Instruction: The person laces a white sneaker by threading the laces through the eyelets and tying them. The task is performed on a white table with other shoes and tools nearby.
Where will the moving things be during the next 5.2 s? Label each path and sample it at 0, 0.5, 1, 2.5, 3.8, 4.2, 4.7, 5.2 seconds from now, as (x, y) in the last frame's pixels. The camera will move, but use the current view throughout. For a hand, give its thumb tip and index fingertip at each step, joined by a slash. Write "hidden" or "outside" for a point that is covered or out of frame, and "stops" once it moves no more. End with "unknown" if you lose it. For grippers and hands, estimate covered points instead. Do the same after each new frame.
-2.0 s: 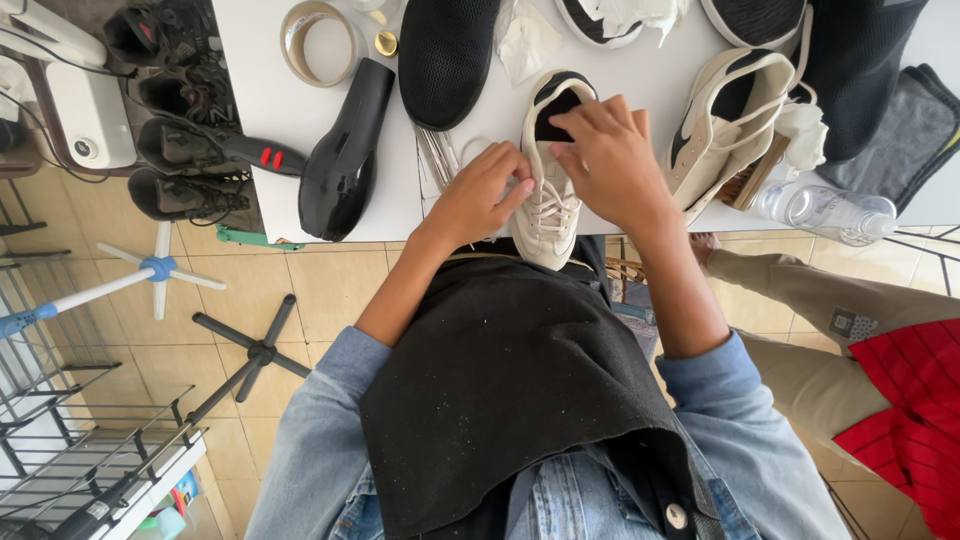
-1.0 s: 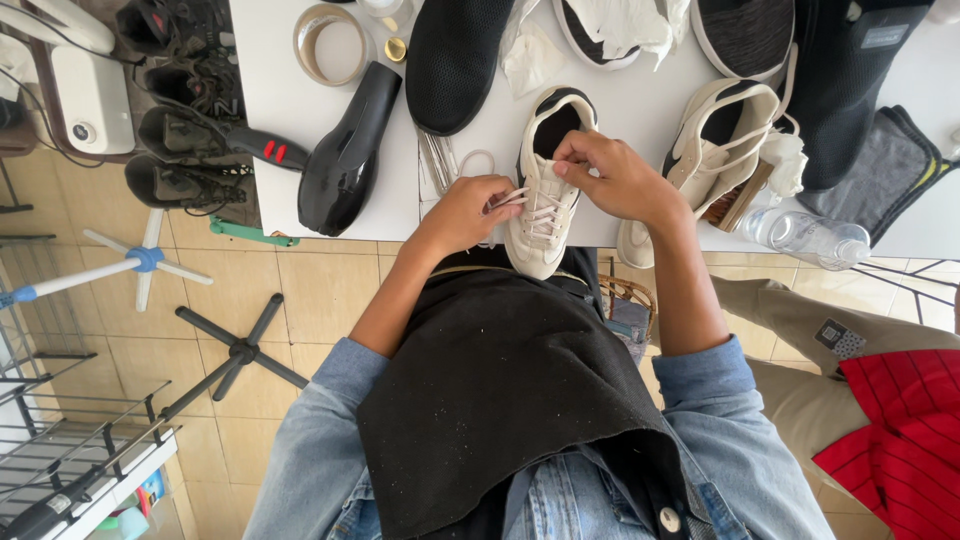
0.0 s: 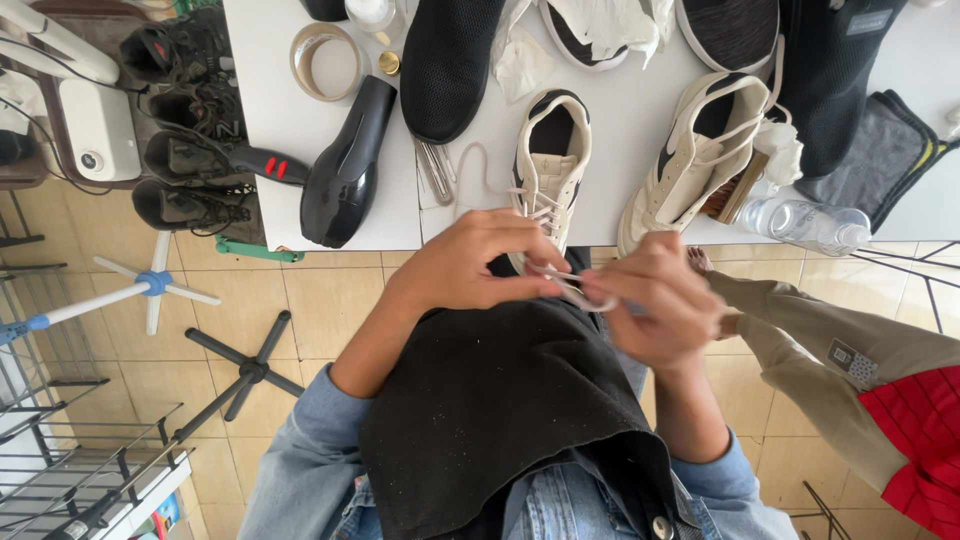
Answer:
white sneaker: (549, 180) (549, 180) (549, 180) (560, 166) outside stops
white shoelace: (567, 282) (537, 217) (554, 211) (557, 204) (565, 223) (703, 263) (639, 284) (667, 286)
left hand: (565, 294)/(564, 274) (477, 209)/(463, 208) (571, 212)/(566, 203) (554, 221)/(539, 207) (491, 264)/(493, 283) (576, 186)/(597, 300) (744, 232)/(748, 188) (795, 249)/(803, 207)
right hand: (591, 282)/(582, 284) (600, 215)/(595, 211) (572, 208)/(569, 202) (589, 206)/(597, 191) (629, 286)/(618, 274) (739, 235)/(715, 246) (811, 157)/(828, 126) (873, 135)/(868, 133)

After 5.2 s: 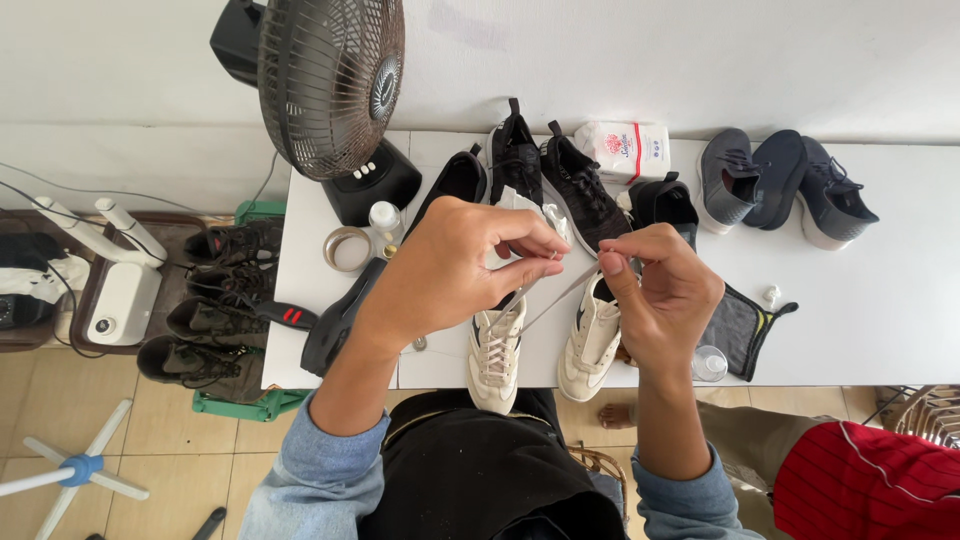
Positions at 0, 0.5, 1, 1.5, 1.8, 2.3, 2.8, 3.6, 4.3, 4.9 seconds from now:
white sneaker: (497, 343) (497, 343) (497, 343) (497, 343) (495, 330) (499, 321) (498, 322) (497, 329) (492, 339) (498, 333)
white shoelace: (535, 312) (532, 308) (531, 306) (496, 338) (497, 350) (495, 354) (494, 352) (496, 353) (487, 357) (482, 338)
left hand: (565, 274)/(563, 258) (558, 268)/(555, 253) (561, 269)/(557, 254) (473, 360)/(481, 359) (505, 317)/(497, 314) (508, 326)/(494, 325) (508, 327)/(493, 326) (507, 332)/(492, 328) (505, 330)/(495, 331) (512, 320)/(506, 309)
right hand: (605, 249)/(607, 250) (599, 247)/(601, 246) (605, 245)/(605, 248) (568, 272)/(554, 267) (515, 340)/(514, 337) (510, 342)/(515, 345) (509, 343)/(514, 346) (501, 341)/(509, 339) (492, 340)/(493, 341) (441, 435)/(440, 434)

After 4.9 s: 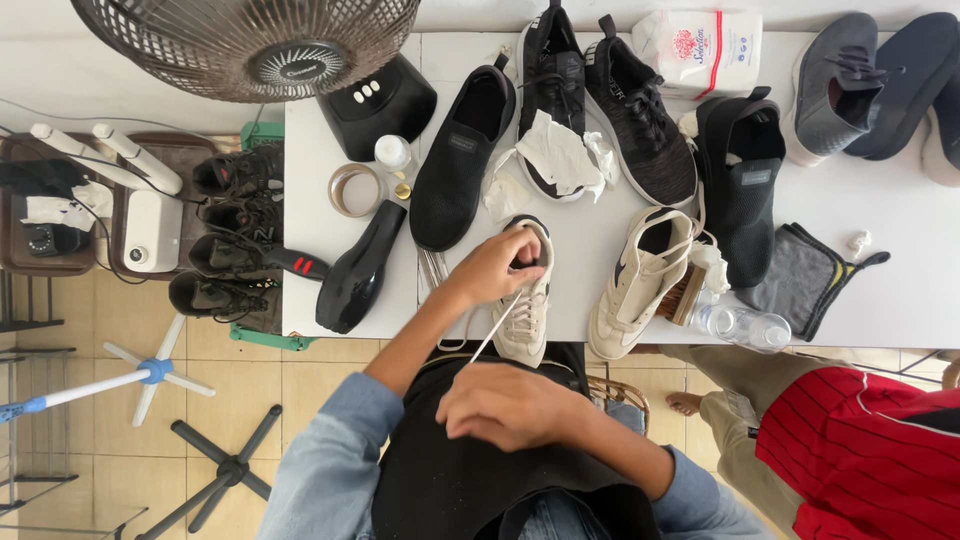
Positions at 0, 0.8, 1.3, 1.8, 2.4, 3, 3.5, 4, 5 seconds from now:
white shoelace: (502, 320) (517, 313) (517, 294) (518, 308) (515, 305) (511, 304) (495, 309) (494, 304) (511, 309)
left hand: (540, 274)/(533, 261) (508, 322)/(499, 331) (502, 288)/(507, 305) (514, 282)/(519, 297) (517, 294)/(499, 284) (498, 287)/(501, 282) (470, 291)/(472, 302) (476, 349)/(475, 351) (498, 296)/(498, 294)
right hand: (454, 432)/(453, 430) (509, 277)/(504, 261) (551, 266)/(560, 257) (512, 297)/(513, 266) (522, 289)/(521, 285) (508, 291)/(510, 287) (502, 314)/(515, 303) (508, 309)/(504, 283) (510, 291)/(506, 280)

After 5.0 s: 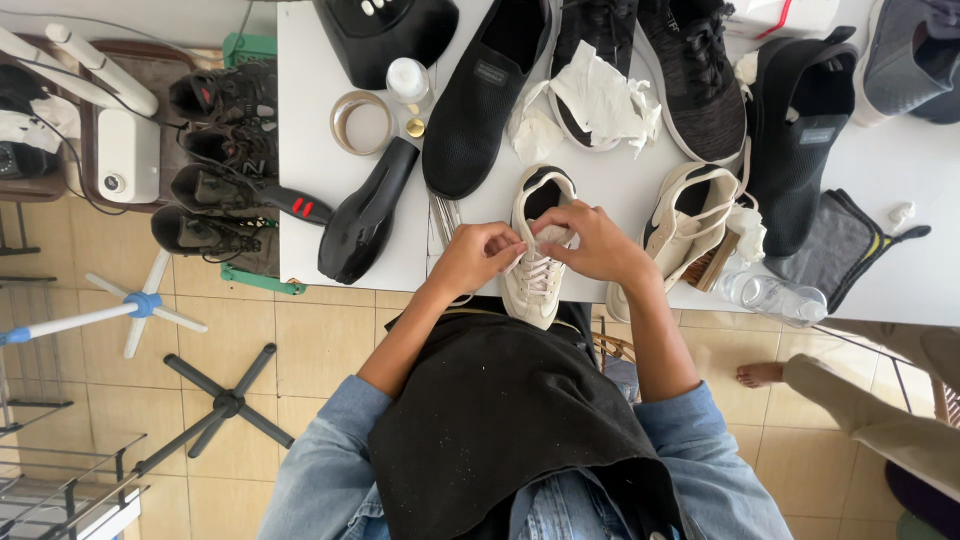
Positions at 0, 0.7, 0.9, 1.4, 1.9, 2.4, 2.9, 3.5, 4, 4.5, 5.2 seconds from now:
white shoelace: (534, 266) (528, 250) (518, 258) (575, 300) (538, 255) (538, 263) (541, 260) (541, 269) (532, 267) (527, 269) (536, 262)
left hand: (522, 251)/(521, 249) (516, 255)/(511, 254) (513, 268)/(507, 276) (549, 329)/(542, 307) (534, 289)/(539, 271) (531, 251)/(532, 254) (533, 247)/(530, 256) (543, 252)/(548, 221) (532, 258)/(544, 240) (526, 254)/(544, 245) (567, 237)/(557, 242)
right hand: (537, 247)/(533, 234) (547, 238)/(548, 219) (519, 266)/(523, 251) (645, 301)/(647, 307) (533, 274)/(525, 270) (550, 218)/(555, 223) (554, 223)/(557, 229) (549, 223)/(553, 226) (550, 257)/(569, 242) (548, 258)/(555, 254) (548, 262)/(575, 241)

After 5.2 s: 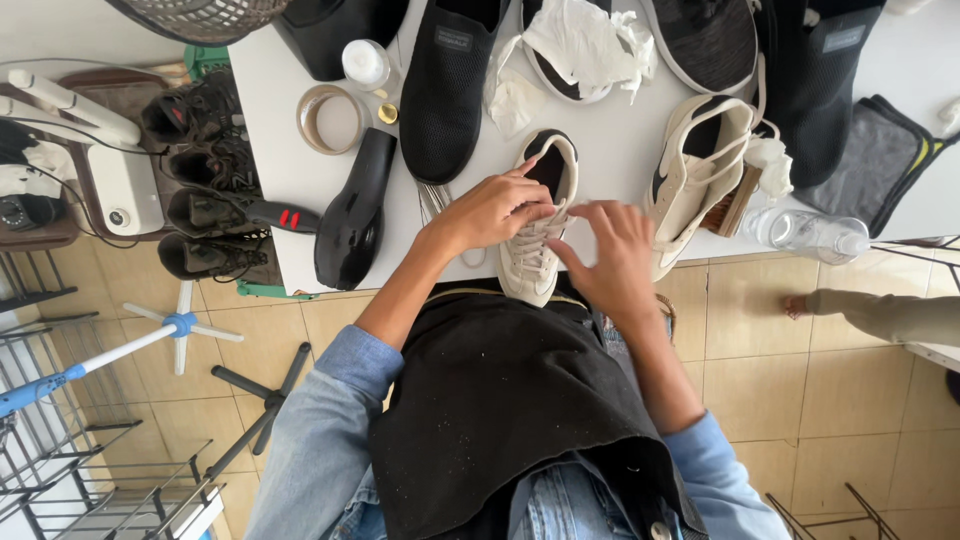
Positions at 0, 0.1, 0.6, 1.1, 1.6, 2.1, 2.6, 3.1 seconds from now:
left hand: (561, 212)/(552, 217) (560, 207)/(558, 212) (559, 213)/(541, 219) (565, 212)/(544, 219) (571, 218)/(571, 208) (518, 241)/(502, 228) (558, 211)/(549, 214) (546, 199)/(546, 199)
right hand: (545, 241)/(571, 214) (545, 229)/(567, 225) (563, 223)/(568, 223) (552, 245)/(577, 215) (577, 286)/(570, 277) (580, 258)/(573, 252) (567, 192)/(561, 194) (583, 182)/(561, 191)

